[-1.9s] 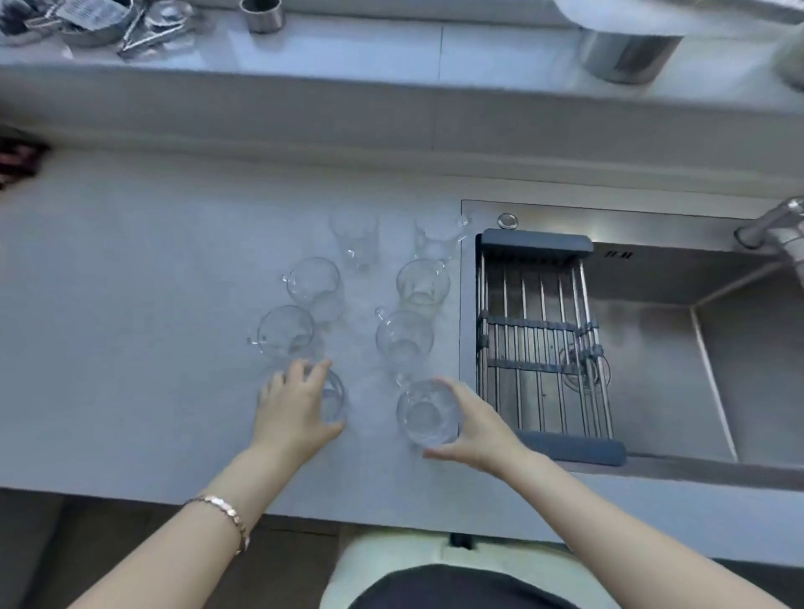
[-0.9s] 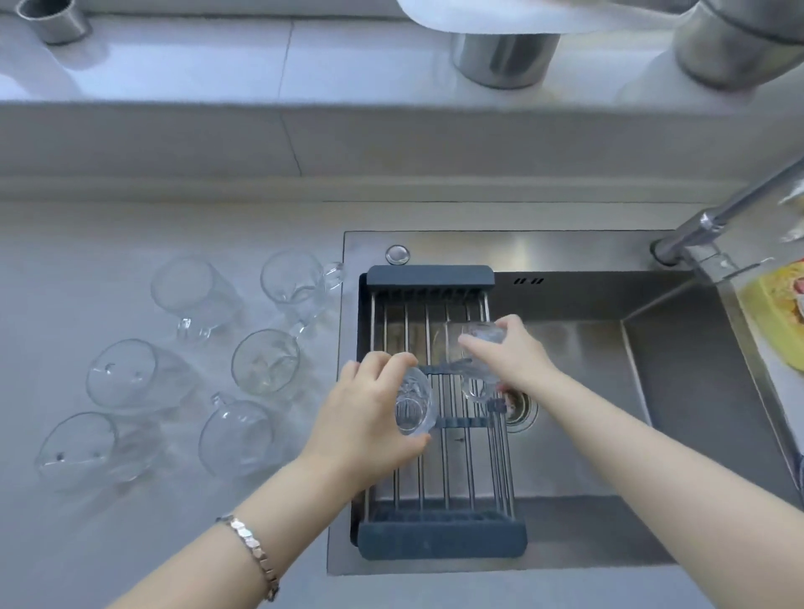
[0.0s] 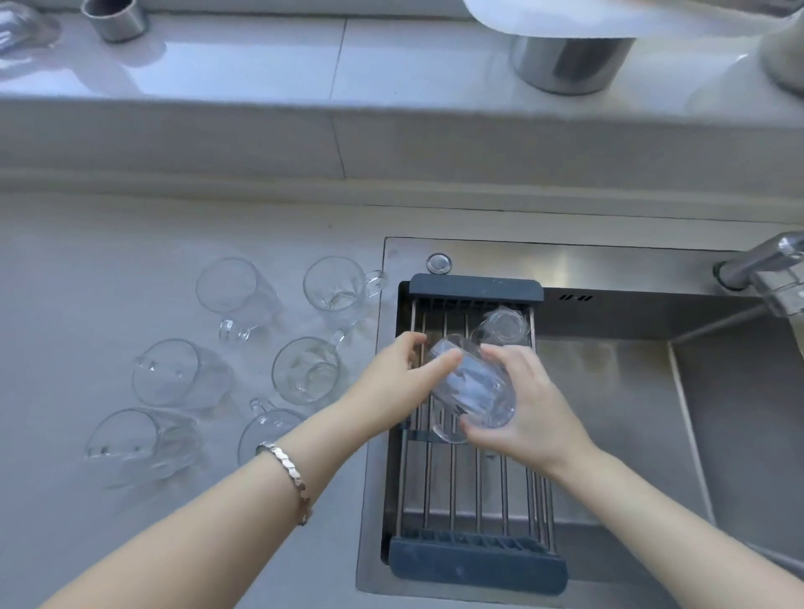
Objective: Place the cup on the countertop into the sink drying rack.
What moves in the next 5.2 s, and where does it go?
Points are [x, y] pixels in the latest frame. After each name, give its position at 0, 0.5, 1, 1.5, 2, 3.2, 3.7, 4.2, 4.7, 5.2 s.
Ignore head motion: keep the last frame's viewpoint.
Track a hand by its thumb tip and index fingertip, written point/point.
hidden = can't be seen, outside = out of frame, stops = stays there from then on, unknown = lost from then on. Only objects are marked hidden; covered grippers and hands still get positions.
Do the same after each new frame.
clear glass mug: [472, 383] [445, 329] stops
clear glass mug: [337, 290] [337, 290] [341, 290] [354, 300] [495, 455] [439, 373] stops
clear glass mug: [308, 372] [308, 372] [293, 362] [260, 348] [363, 386] [502, 443] [496, 378] stops
clear glass mug: [271, 437] [271, 437] [271, 437] [271, 437] [271, 437] [271, 437] [271, 437] [274, 451] [390, 491] [471, 481]
clear glass mug: [136, 447] [136, 447] [136, 447] [136, 447] [136, 447] [136, 447] [136, 447] [146, 444] [213, 479] [319, 493]
left hand: [469, 354]/[434, 335] [328, 369]/[330, 344] [313, 385]/[284, 320] [287, 375]/[242, 304] [388, 420]/[355, 338] [448, 420]/[425, 397] [318, 429]/[330, 410] [177, 450]/[129, 389] [239, 515]/[201, 433] [346, 528]/[314, 430]
right hand: [460, 424]/[471, 345] [431, 329]/[467, 315] [310, 331]/[359, 292] [328, 333]/[369, 296] [487, 483]/[493, 420] [492, 463]/[520, 428] [474, 371]/[516, 369] [261, 501]/[302, 405] [363, 507]/[417, 430] [455, 462]/[467, 475]

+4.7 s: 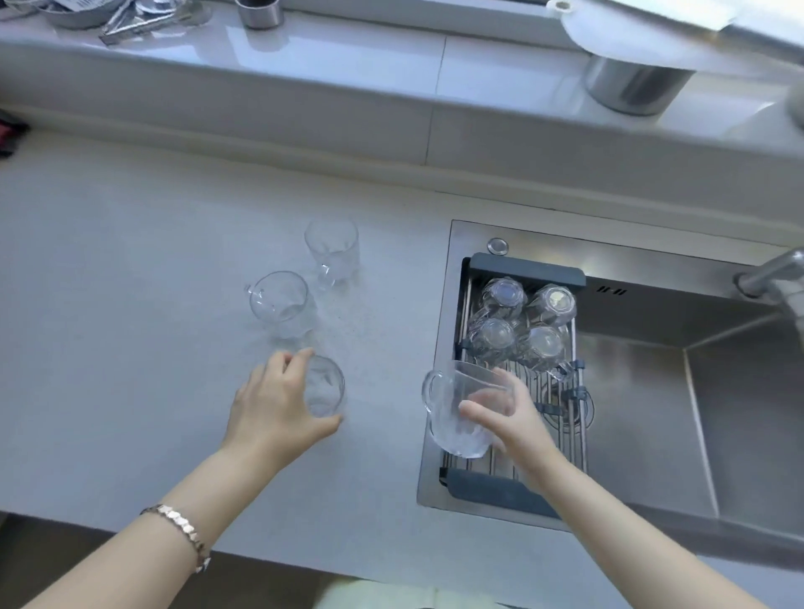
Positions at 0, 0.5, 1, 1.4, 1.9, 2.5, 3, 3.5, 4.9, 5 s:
clear glass mug: [467, 408] [523, 423] [485, 383] stops
clear glass mug: [315, 385] [409, 402] [437, 394] [567, 414] [533, 398] hidden hidden [540, 392] stops
clear glass mug: [333, 249] [333, 249] [333, 249] [333, 249] [333, 249] [336, 246] [360, 272] [561, 470] [492, 442] [492, 442]
clear glass mug: [283, 303] [283, 303] [283, 303] [283, 303] [283, 303] [283, 297] [291, 304] [371, 402] [599, 471] [627, 467]
left hand: [343, 412]/[311, 344] [437, 426]/[411, 350] [467, 414]/[430, 344] [553, 390]/[523, 387] [412, 392]/[410, 380] [289, 303]/[261, 253] [303, 315]/[278, 263] [399, 426]/[363, 356] [583, 446]/[558, 436] [556, 432]/[545, 424]
right hand: [454, 409]/[483, 370] [512, 403]/[517, 419] [497, 426]/[507, 379] [561, 454]/[584, 388] [533, 422]/[539, 380] [331, 275]/[353, 236] [338, 294]/[365, 256] [539, 474]/[566, 440] [594, 515]/[625, 455] [621, 505]/[652, 450]

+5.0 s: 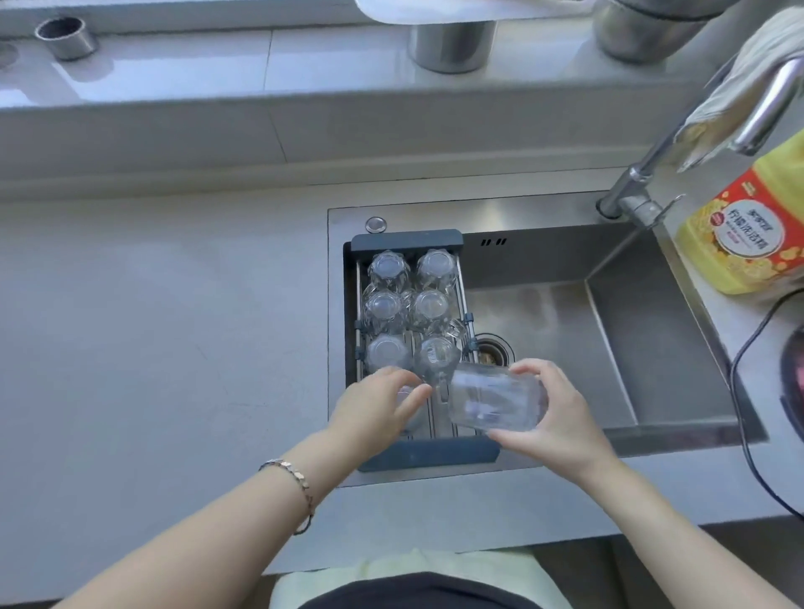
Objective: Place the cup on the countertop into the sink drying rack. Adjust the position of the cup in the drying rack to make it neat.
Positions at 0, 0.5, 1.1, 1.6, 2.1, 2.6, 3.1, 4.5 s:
clear glass mug: [435, 270] [435, 270] [435, 270] [435, 270] [435, 270] [435, 270] [431, 265] [451, 263]
clear glass mug: [494, 398] [447, 392] [444, 402] [445, 403] [443, 394] stops
left hand: [426, 384]/[424, 380] [414, 371]/[442, 338] [410, 376]/[436, 344] [417, 377]/[435, 347] [409, 377]/[428, 345] [397, 358]/[406, 346] [369, 274]/[405, 249] [410, 255]/[389, 239]
right hand: [489, 434]/[500, 376] [448, 410]/[437, 361] [459, 418]/[437, 378] [443, 454]/[437, 399] [422, 438]/[438, 389] [437, 388]/[443, 373] [419, 271]/[442, 246] [459, 284]/[444, 242]

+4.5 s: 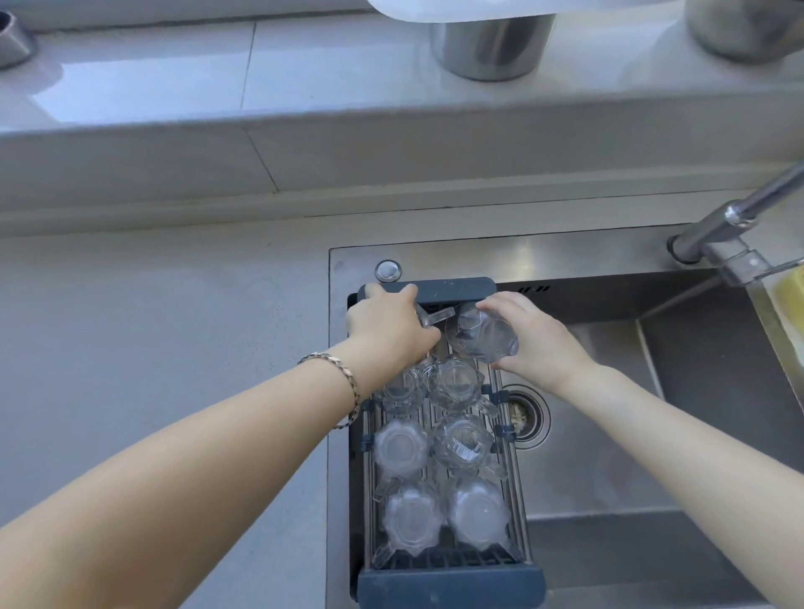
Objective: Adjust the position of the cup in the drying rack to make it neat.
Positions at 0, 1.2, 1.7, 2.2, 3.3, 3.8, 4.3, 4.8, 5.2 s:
clear glass mug: [484, 333] [461, 330] [441, 328] stops
left hand: [432, 325]/[404, 299] [414, 339]/[394, 295] [413, 340]/[395, 293] [411, 344]/[395, 291] [409, 344]/[396, 290] [407, 343]/[395, 292] [411, 402]/[396, 364] [412, 404]/[400, 349] [410, 406]/[406, 348]
right hand: [494, 363]/[475, 306] [488, 345]/[438, 316] [431, 349]/[434, 300] [442, 348]/[452, 300] [431, 345]/[474, 303] [428, 344]/[457, 320] [433, 400]/[472, 354] [484, 412]/[440, 355] [469, 411]/[432, 359]

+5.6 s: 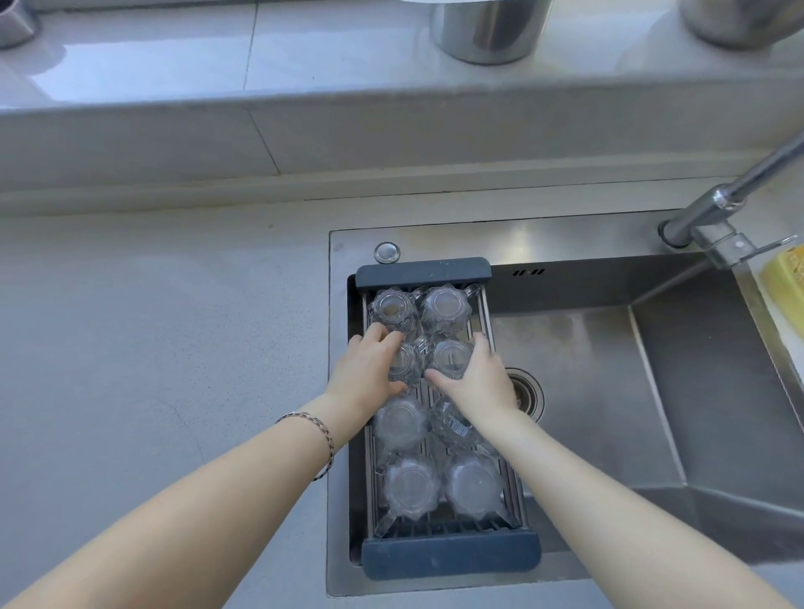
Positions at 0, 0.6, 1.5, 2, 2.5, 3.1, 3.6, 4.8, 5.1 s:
clear glass mug: [456, 421] [456, 421] [456, 415] [460, 418] [491, 427] [467, 422] stops
left hand: [407, 383]/[399, 330] [378, 390]/[398, 360] [384, 429]/[435, 432] [396, 452]/[392, 371] [435, 421]/[392, 388] [433, 432]/[384, 403] [431, 435]/[388, 398] [364, 519]/[392, 515] [343, 506]/[392, 499]
right hand: [426, 370]/[472, 331] [458, 383]/[487, 348] [435, 441]/[465, 387] [436, 443]/[461, 388] [480, 459]/[484, 387] [487, 439]/[446, 388] [448, 437]/[465, 380] [444, 512]/[474, 453] [448, 512]/[476, 454]

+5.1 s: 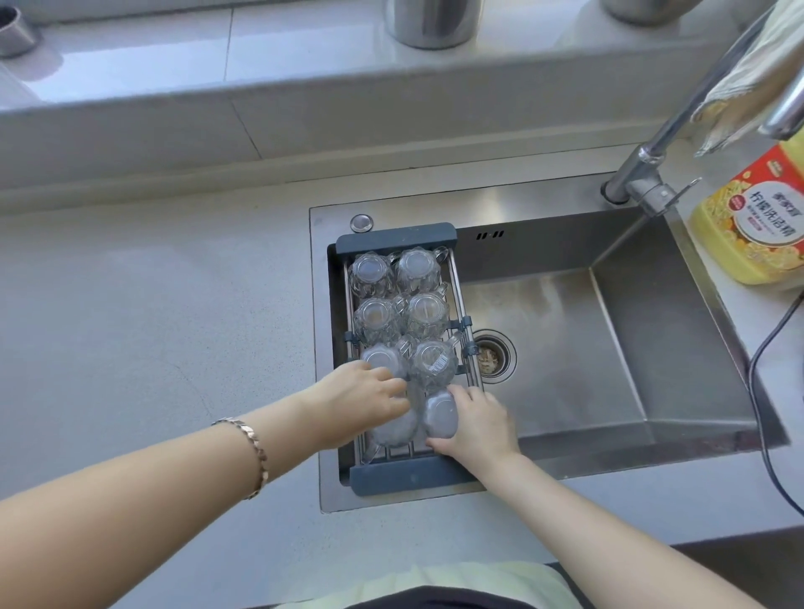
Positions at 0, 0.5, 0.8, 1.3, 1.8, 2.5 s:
clear glass mug: [392, 421] [392, 423] [386, 438] [392, 426] [389, 430] [386, 424]
clear glass mug: [442, 414] [440, 405] [444, 408] [464, 430] [435, 425] [438, 420]
left hand: [330, 429]/[372, 421] [348, 456]/[385, 445] [369, 447]/[402, 410] [410, 423]/[364, 407] [407, 451]/[385, 398] [403, 437]/[375, 401]
right hand: [424, 436]/[448, 389] [421, 430]/[448, 385] [423, 432]/[447, 383] [490, 453]/[446, 407] [458, 436]/[415, 420] [422, 437]/[454, 400]

